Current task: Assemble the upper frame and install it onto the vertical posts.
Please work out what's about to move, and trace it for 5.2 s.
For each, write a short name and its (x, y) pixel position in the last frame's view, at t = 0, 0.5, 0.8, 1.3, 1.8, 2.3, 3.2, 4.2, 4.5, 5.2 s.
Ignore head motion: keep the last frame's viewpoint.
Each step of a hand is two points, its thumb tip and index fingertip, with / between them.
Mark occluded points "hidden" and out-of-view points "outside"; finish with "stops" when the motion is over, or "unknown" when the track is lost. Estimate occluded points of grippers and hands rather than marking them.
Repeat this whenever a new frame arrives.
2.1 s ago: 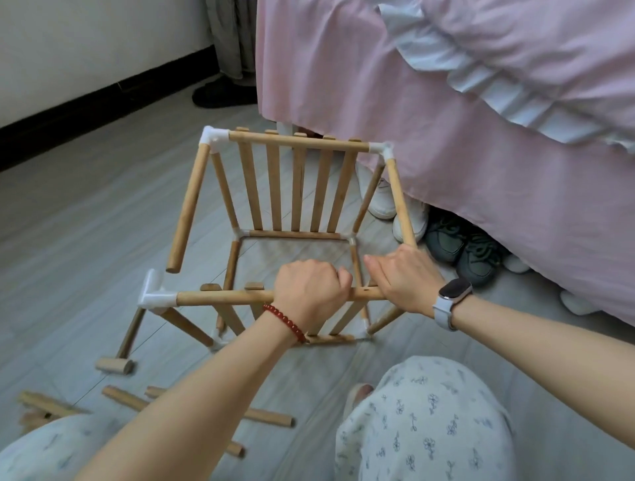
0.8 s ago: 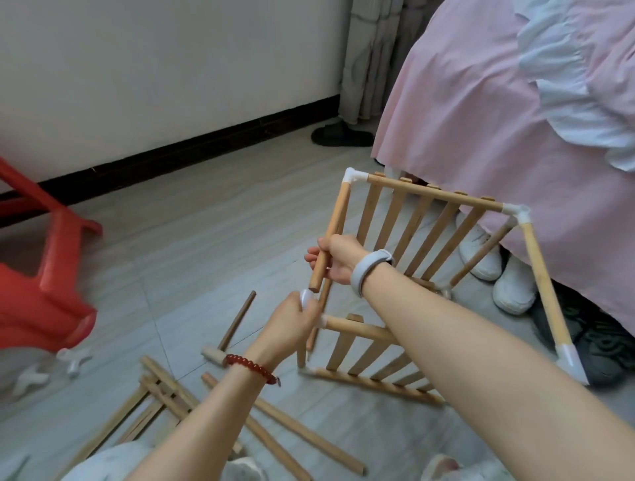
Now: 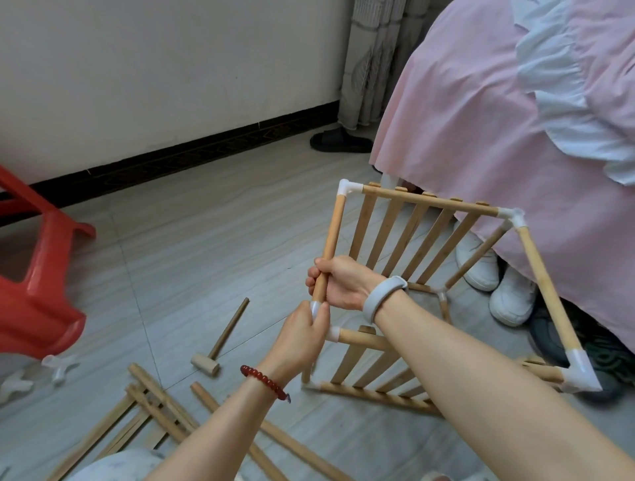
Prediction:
wooden slatted rack frame: (432, 293) (438, 283) (437, 282) (436, 287) (437, 285) (438, 294) (441, 298) (431, 279) (387, 239) (356, 281)
left hand: (326, 299)/(322, 321) (315, 260)/(329, 292) (289, 268)/(312, 279) (308, 271)/(318, 293) (327, 270)/(328, 301) (352, 318)/(342, 298) (384, 327)/(387, 321) (458, 302)/(435, 286) (390, 276)/(386, 276) (358, 328)/(354, 306)
right hand: (313, 266)/(316, 266) (330, 209)/(328, 225) (330, 214)/(329, 226) (326, 233)/(318, 250) (353, 315)/(347, 308) (377, 340)/(374, 343) (397, 352)/(387, 343) (579, 290)/(570, 279) (492, 214)/(486, 208) (402, 291)/(389, 276)

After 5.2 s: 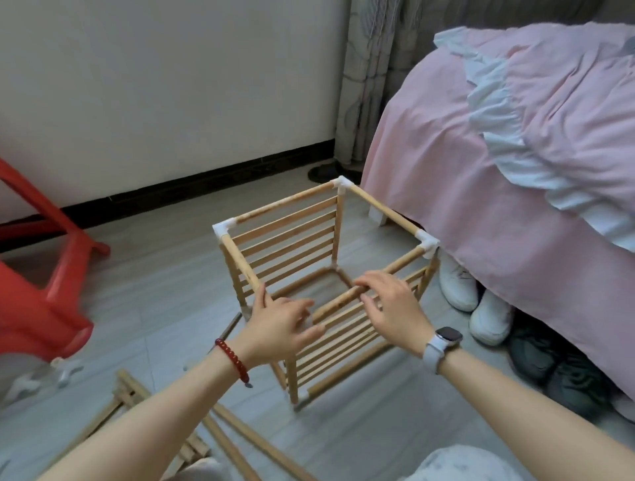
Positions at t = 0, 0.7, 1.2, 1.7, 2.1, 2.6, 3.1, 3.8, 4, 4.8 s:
wooden slatted rack frame: (322, 283) (302, 270) (319, 270) (332, 265) (331, 266) (324, 269) (330, 277) (340, 268) (333, 282) (344, 285)
left hand: (321, 320)/(321, 304) (404, 261)/(393, 233) (421, 247)/(418, 249) (424, 255)/(422, 258) (424, 255)/(422, 257) (412, 270)/(411, 272) (422, 296)/(408, 292) (280, 281)/(273, 268) (272, 328)/(279, 331) (261, 344)/(268, 339)
right hand: (362, 292)/(352, 280) (399, 279)/(398, 266) (399, 281)/(397, 281) (401, 281)/(401, 280) (400, 278)/(396, 280) (388, 298)/(385, 299) (389, 313)/(385, 317) (312, 303)/(312, 296) (294, 340)/(298, 330) (306, 374)/(318, 361)

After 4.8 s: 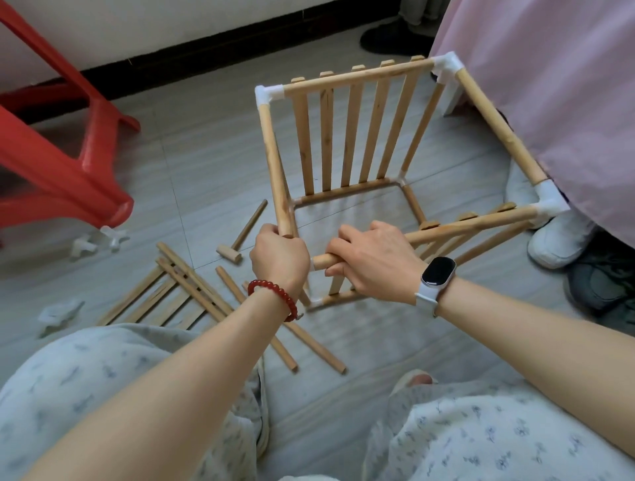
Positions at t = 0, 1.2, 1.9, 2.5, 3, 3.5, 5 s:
wooden slatted rack frame: (387, 178) (407, 176) (401, 171) (393, 176) (360, 172) (379, 165) (348, 169)
left hand: (281, 236)/(289, 232) (324, 233)/(320, 254) (311, 237)/(306, 253) (311, 228)/(303, 248) (262, 165)/(246, 186) (268, 132)/(254, 150) (365, 207)/(352, 199)
right hand: (328, 273)/(343, 262) (273, 182)/(285, 200) (275, 206)/(284, 210) (314, 127)/(311, 120) (304, 62)/(302, 51) (371, 19)/(376, 24) (465, 184)/(449, 199)

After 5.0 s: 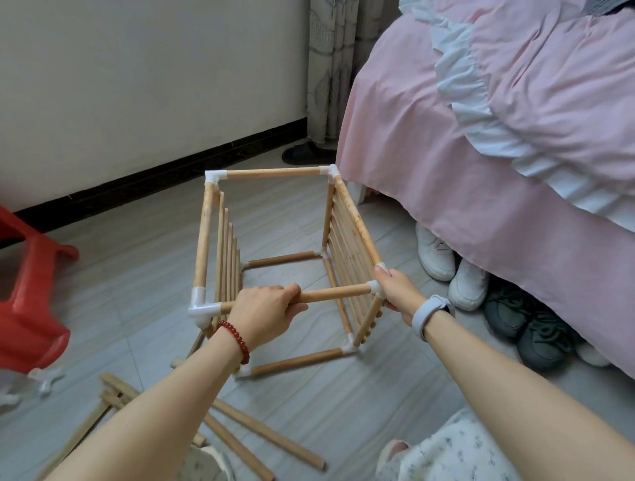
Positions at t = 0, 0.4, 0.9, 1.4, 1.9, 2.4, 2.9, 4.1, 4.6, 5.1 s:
wooden rod: (298, 298) (295, 300) (292, 301) (290, 301) (286, 301) (293, 301) (295, 301) (364, 274) (300, 384) (240, 403)
left hand: (307, 297)/(295, 292) (311, 298)/(300, 292) (201, 263)/(187, 263) (202, 265)/(210, 280) (207, 268)/(210, 281) (210, 266)/(212, 285) (212, 262)/(212, 283) (199, 260)/(200, 283) (163, 271)/(169, 279) (193, 396)/(197, 388)
right hand: (378, 263)/(371, 276) (370, 270)/(367, 280) (381, 256)/(363, 269) (374, 252)/(359, 269) (340, 253)/(338, 239) (283, 306)/(295, 298) (273, 312)/(293, 306) (324, 279)/(346, 276) (296, 387)/(295, 391) (267, 409)/(263, 402)

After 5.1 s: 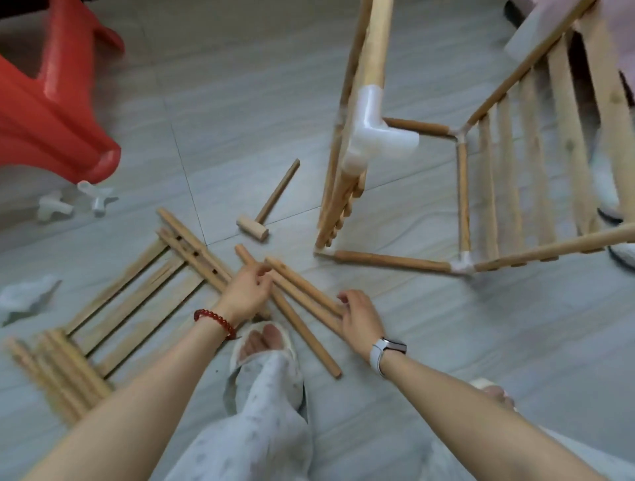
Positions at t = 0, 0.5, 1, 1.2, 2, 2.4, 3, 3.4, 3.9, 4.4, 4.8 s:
wooden slatted rack frame: (456, 139) (456, 139) (456, 139) (464, 146) (485, 122) (488, 117) (471, 122) (461, 142) (460, 134) (459, 138) (429, 141)
wooden rod: (313, 292) (338, 282) (338, 282) (338, 282) (338, 282) (338, 282) (366, 279) (524, 204) (544, 210) (522, 190) (522, 189)
wooden rod: (317, 310) (331, 315) (466, 272) (561, 240) (418, 323) (332, 309) (334, 333) stops
left hand: (267, 273)/(270, 263) (271, 285)/(275, 269) (349, 114)/(346, 89) (394, 141)/(401, 118) (385, 147)/(414, 80) (362, 168)/(380, 111) (349, 173)/(366, 109) (372, 172)/(393, 101) (373, 128)/(379, 78) (359, 110)/(363, 154) (627, 195)/(614, 137)
right hand: (345, 309)/(339, 298) (364, 346)/(358, 329) (523, 290)/(516, 278) (606, 274)/(588, 263) (424, 319)/(422, 316) (336, 304)/(334, 302) (375, 286)/(369, 271) (520, 212)/(502, 192) (507, 200)/(485, 167) (465, 176)/(458, 166) outside

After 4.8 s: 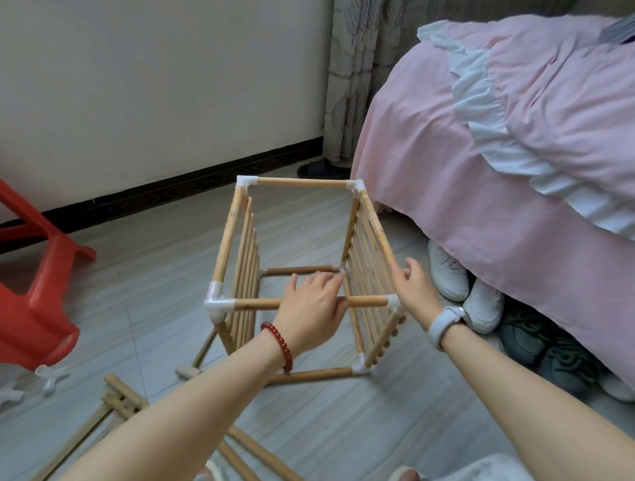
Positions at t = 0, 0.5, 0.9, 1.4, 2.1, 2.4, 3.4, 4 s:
wooden slatted rack frame: (303, 278) (312, 268) (314, 275) (306, 261) (337, 261) (335, 262) (332, 264) (369, 259)
wooden rod: (310, 303) (312, 301) (322, 299) (317, 279) hidden hidden hidden hidden
left hand: (346, 296)/(342, 271) (371, 294)/(360, 292) (296, 264)/(288, 250) (241, 230)/(243, 243) (376, 302)/(371, 307) (314, 275)/(316, 267) (299, 259)/(307, 245) (268, 294)/(281, 282)
right hand: (393, 266)/(396, 262) (395, 269)/(381, 277) (396, 272)/(397, 264) (393, 264)/(382, 277) (425, 265)/(418, 261) (352, 278)/(344, 271) (319, 293)/(328, 300) (286, 257)/(284, 250)

